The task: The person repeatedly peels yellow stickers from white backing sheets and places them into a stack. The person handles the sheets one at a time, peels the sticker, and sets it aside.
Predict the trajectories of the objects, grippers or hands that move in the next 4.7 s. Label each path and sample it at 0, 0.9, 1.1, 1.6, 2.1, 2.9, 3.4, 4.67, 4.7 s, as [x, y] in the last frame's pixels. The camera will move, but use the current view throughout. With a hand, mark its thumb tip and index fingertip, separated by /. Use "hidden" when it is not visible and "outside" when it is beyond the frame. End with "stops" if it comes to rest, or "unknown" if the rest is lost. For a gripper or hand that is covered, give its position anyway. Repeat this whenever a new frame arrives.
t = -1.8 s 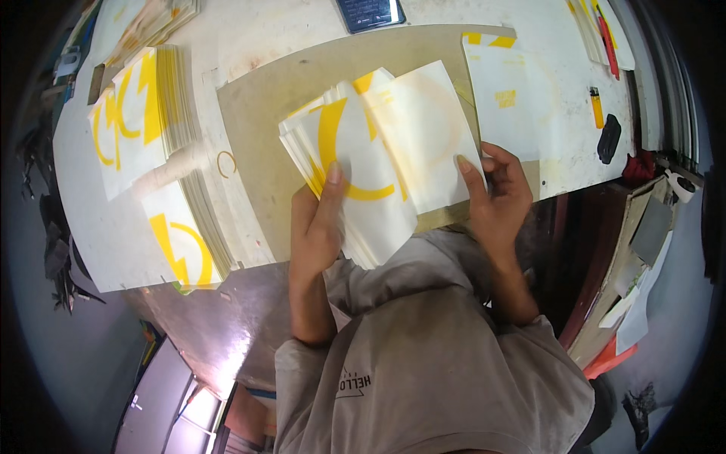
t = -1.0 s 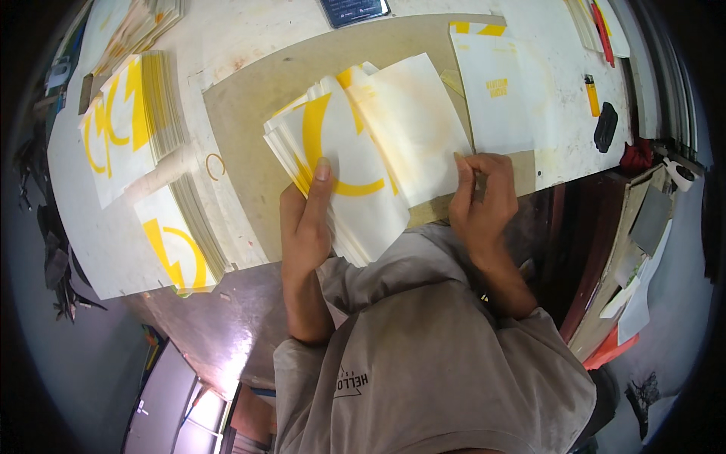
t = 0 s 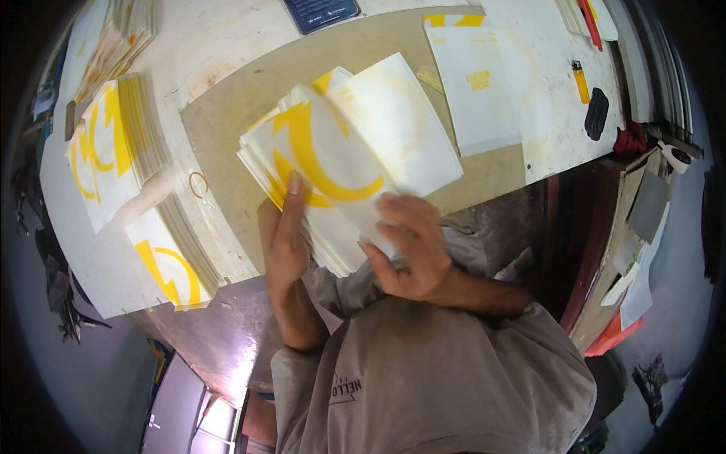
white sheet with yellow print: hidden [399, 139] [371, 165] [509, 101] [506, 91] [506, 91] [506, 91] hidden hidden
left hand: [291, 178]/[305, 165] [292, 186]/[304, 172] [291, 200]/[293, 177] [291, 183]/[303, 173] [299, 184]/[314, 171] [302, 180]/[315, 169] [296, 181]/[309, 172] [307, 183]/[315, 169] [306, 182]/[315, 168]
right hand: [375, 239]/[381, 225] [409, 194]/[418, 179] [408, 230]/[405, 202] [557, 127]/[579, 120] [367, 234]/[381, 171] [444, 158]/[455, 135] [432, 177]/[440, 167] [418, 173]/[424, 143] [431, 164]/[436, 140]

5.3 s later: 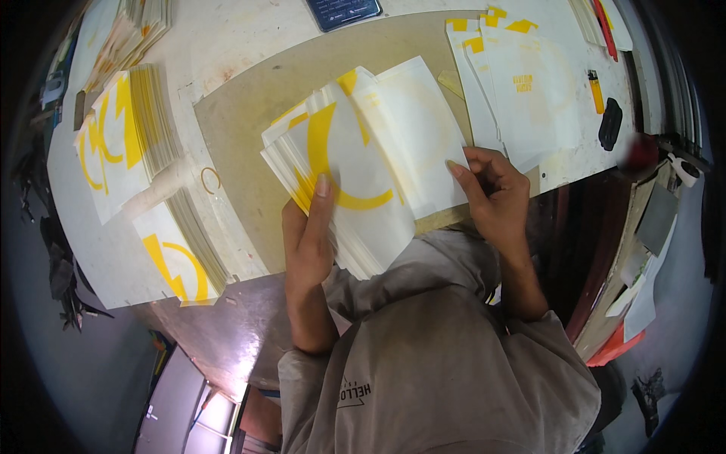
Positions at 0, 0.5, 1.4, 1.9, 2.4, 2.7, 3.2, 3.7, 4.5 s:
white sheet with yellow print: [420, 136] [532, 90] [525, 97] [525, 97] [525, 97] [525, 97] hidden hidden hidden
white sheet with yellow print: hidden hidden hidden hidden [417, 140] [416, 140] [436, 138] [520, 101] [522, 99]
left hand: [320, 181]/[334, 180] [312, 185]/[318, 171] [319, 174]/[333, 165] [325, 185]/[328, 166] [322, 184]/[327, 166] [317, 187]/[320, 164] [313, 204]/[314, 176] [317, 191]/[322, 169] [321, 177]/[333, 162]
right hand: [454, 168]/[462, 153] [587, 133]/[586, 130] [444, 198]/[449, 165] [391, 234]/[412, 187] [446, 174]/[464, 155] [449, 170]/[460, 156] [506, 153]/[509, 149] [549, 135]/[561, 123] [466, 169]/[469, 156]

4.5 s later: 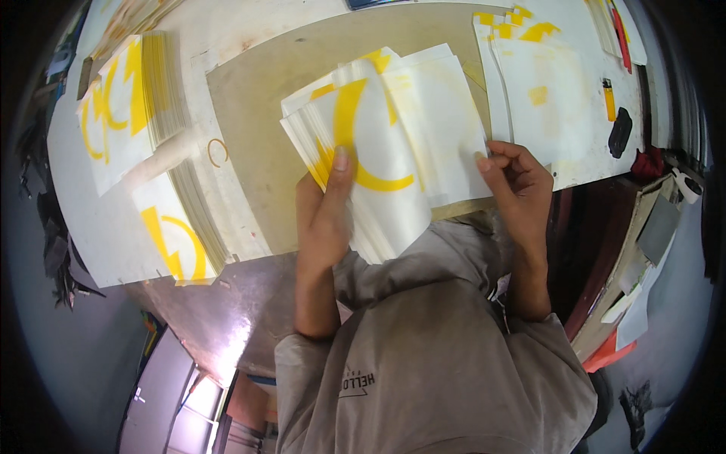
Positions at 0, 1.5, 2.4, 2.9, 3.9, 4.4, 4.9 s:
left hand: [339, 153]/[349, 140] [337, 152]/[356, 152] [332, 151]/[354, 145] [337, 151]/[353, 156] [338, 152]/[342, 139] [334, 143]/[345, 130] [339, 145]/[353, 138]
right hand: [482, 160]/[485, 148] [469, 156]/[474, 151] [385, 225]/[417, 169] [477, 155]/[480, 140] [480, 150]/[488, 155] [469, 166]/[479, 168] [406, 210]/[423, 202]

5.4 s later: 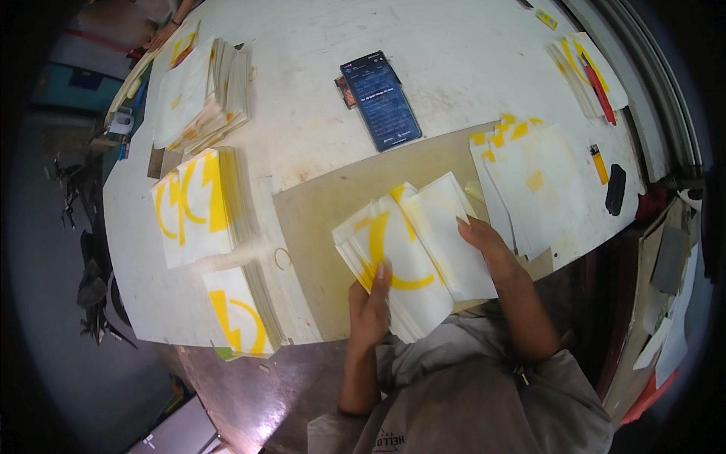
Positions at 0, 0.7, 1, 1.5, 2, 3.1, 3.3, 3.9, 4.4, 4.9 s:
thick stack of white and yellow sheets: [406, 255] [407, 251] [408, 253] [407, 257] [405, 257] [417, 246] [416, 244] [411, 300] [412, 268] [406, 291]
left hand: [377, 265]/[389, 267] [376, 270]/[391, 273] [379, 272]/[390, 265] [382, 264]/[393, 259] [370, 257]/[380, 244] [431, 292]/[407, 247] [435, 289]/[411, 249] [385, 327]/[366, 288] [398, 275]/[371, 259] [383, 279]/[367, 279]
right hand: [450, 227]/[431, 216] [428, 309]/[427, 260] [417, 316]/[431, 260] [466, 264]/[468, 251] [473, 245]/[477, 246] [467, 212]/[463, 221] [453, 243]/[460, 225] [460, 302]/[464, 266] [448, 256]/[456, 241] [446, 278]/[447, 255]

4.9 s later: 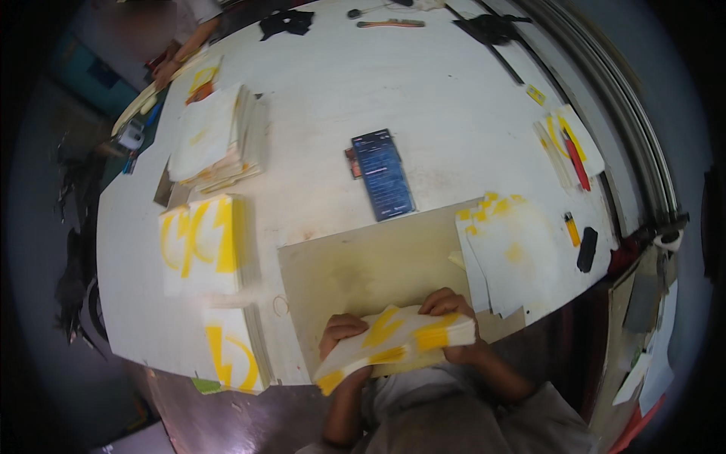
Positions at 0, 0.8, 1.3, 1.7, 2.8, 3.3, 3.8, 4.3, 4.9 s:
thick stack of white and yellow sheets: [395, 340] [374, 333] [390, 314] [341, 322] [332, 321] stops
thin stack of white and yellow sheets: [507, 253] [507, 253] [507, 253] [507, 253] [480, 256] [462, 282] [467, 299] [476, 313] [459, 257]
left hand: [373, 331]/[358, 330] [360, 302]/[383, 294] [371, 327]/[356, 309] [316, 333]/[304, 317] [302, 332]/[269, 319] [426, 317]/[382, 266] [438, 314]/[422, 288] [437, 313]/[431, 303] [433, 289]/[431, 276]
right hand: [428, 332]/[430, 313] [417, 360]/[422, 339] [427, 368]/[412, 352] [537, 251]/[565, 238] [510, 256]/[513, 249] [506, 287]/[505, 281] [491, 305]/[495, 295] [493, 304]/[497, 293] [500, 299]/[502, 278]

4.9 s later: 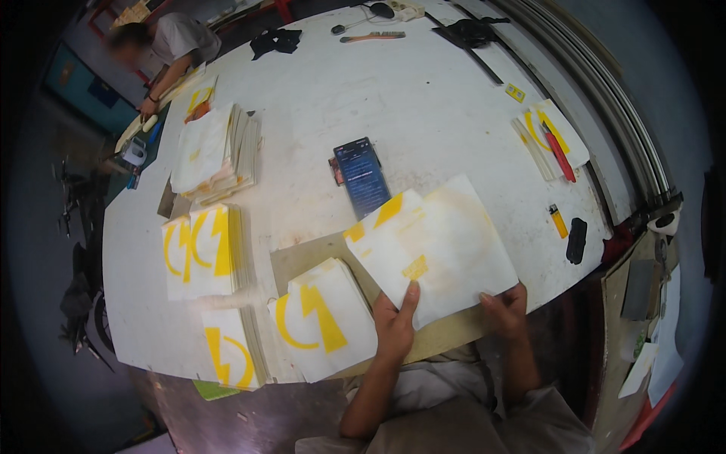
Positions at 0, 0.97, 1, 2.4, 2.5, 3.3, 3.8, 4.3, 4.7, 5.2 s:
thin stack of white and yellow sheets: [437, 252] [490, 242] [491, 248] [453, 288] [457, 304] [467, 323] [520, 235] [518, 239] [493, 265] [463, 270]
left hand: [414, 284]/[414, 272] [443, 300]/[436, 282] [441, 301]/[435, 281] [428, 312]/[418, 296] [427, 330]/[423, 317] [428, 330]/[425, 317] [481, 288]/[474, 283] [478, 295]/[471, 282] [458, 307]/[454, 298] [439, 298]/[430, 283]
right hand: [483, 292]/[485, 272] [518, 283]/[519, 273] [514, 288]/[514, 277] [501, 296]/[495, 277] [500, 314]/[495, 290] [479, 306]/[482, 294] [516, 235]/[505, 220] [509, 230]/[497, 220] [499, 257]/[497, 245] [489, 291]/[489, 268]

